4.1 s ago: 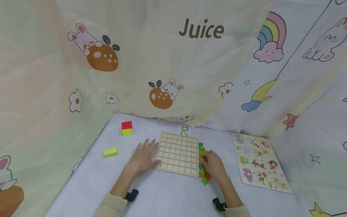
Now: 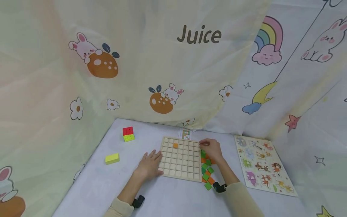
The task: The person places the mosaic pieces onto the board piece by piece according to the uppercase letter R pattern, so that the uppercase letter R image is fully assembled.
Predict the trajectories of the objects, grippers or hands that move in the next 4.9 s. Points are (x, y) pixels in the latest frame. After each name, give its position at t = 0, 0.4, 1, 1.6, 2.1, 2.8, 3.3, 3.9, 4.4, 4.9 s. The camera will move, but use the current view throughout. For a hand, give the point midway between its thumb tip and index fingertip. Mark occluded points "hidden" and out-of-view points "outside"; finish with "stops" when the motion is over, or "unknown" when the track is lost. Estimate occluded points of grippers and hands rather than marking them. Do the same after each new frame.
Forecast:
green square tile: (203, 152) (203, 152) (204, 151) (200, 147) (190, 146) (181, 146) stops
right hand: (201, 145) (206, 150) (206, 151) (203, 146) (192, 143) (183, 143) (182, 145) (194, 141) (206, 147) (210, 157)

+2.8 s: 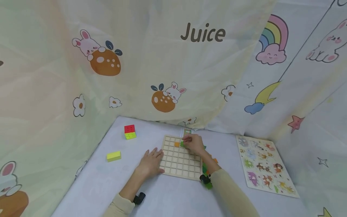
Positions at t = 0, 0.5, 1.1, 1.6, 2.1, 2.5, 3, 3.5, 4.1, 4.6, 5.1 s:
orange square tile: (210, 156) (210, 156) (210, 156) (210, 156) (209, 156) (210, 155) (201, 148) (192, 146) (188, 146) stops
right hand: (185, 142) (183, 144) (195, 141) (207, 146) (211, 157) (211, 153) (203, 146) (194, 143) (189, 144) (191, 143) (201, 143)

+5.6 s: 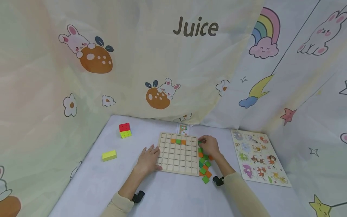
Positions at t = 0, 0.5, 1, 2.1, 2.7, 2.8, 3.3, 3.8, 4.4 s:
dark green quarter-round tile: (200, 143) (200, 143) (200, 142) (189, 143) stops
right hand: (201, 143) (202, 141) (200, 138) (188, 140) (188, 141) (189, 141) (197, 142) (202, 151) (204, 150)

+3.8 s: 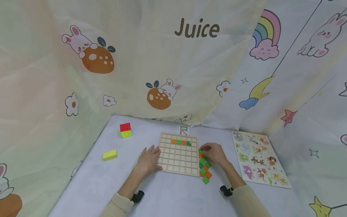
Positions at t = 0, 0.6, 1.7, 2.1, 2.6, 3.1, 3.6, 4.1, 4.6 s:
green square tile: (201, 151) (202, 151) (187, 145) (180, 144) (174, 145) stops
right hand: (203, 152) (204, 150) (190, 143) (183, 141) (176, 143) (175, 144) (183, 144) (196, 147) (202, 156)

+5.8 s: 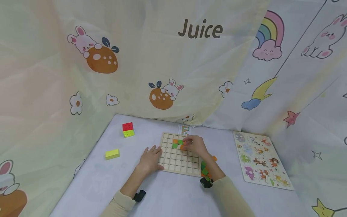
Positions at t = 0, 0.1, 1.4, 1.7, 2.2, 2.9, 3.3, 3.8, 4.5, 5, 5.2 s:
orange square tile: (183, 147) (181, 147) (174, 151) stops
green square tile: (204, 163) (204, 163) (204, 163) (204, 163) (204, 163) (204, 162) (197, 155) (187, 152) (179, 151) stops
right hand: (184, 146) (182, 146) (182, 148) (190, 148) (201, 157) (205, 161) (199, 151) (189, 148) (180, 149) stops

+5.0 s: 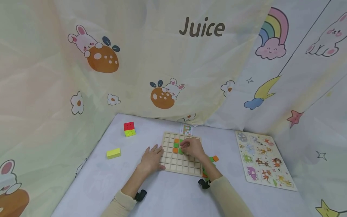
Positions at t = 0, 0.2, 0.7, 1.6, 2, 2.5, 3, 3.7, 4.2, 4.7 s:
orange square tile: (216, 158) (216, 158) (216, 158) (216, 158) (216, 159) (217, 158) (207, 153) (192, 153) (186, 152) (187, 152)
right hand: (182, 149) (182, 149) (185, 148) (215, 154) (219, 160) (218, 156) (208, 151) (193, 150) (187, 149) (188, 150)

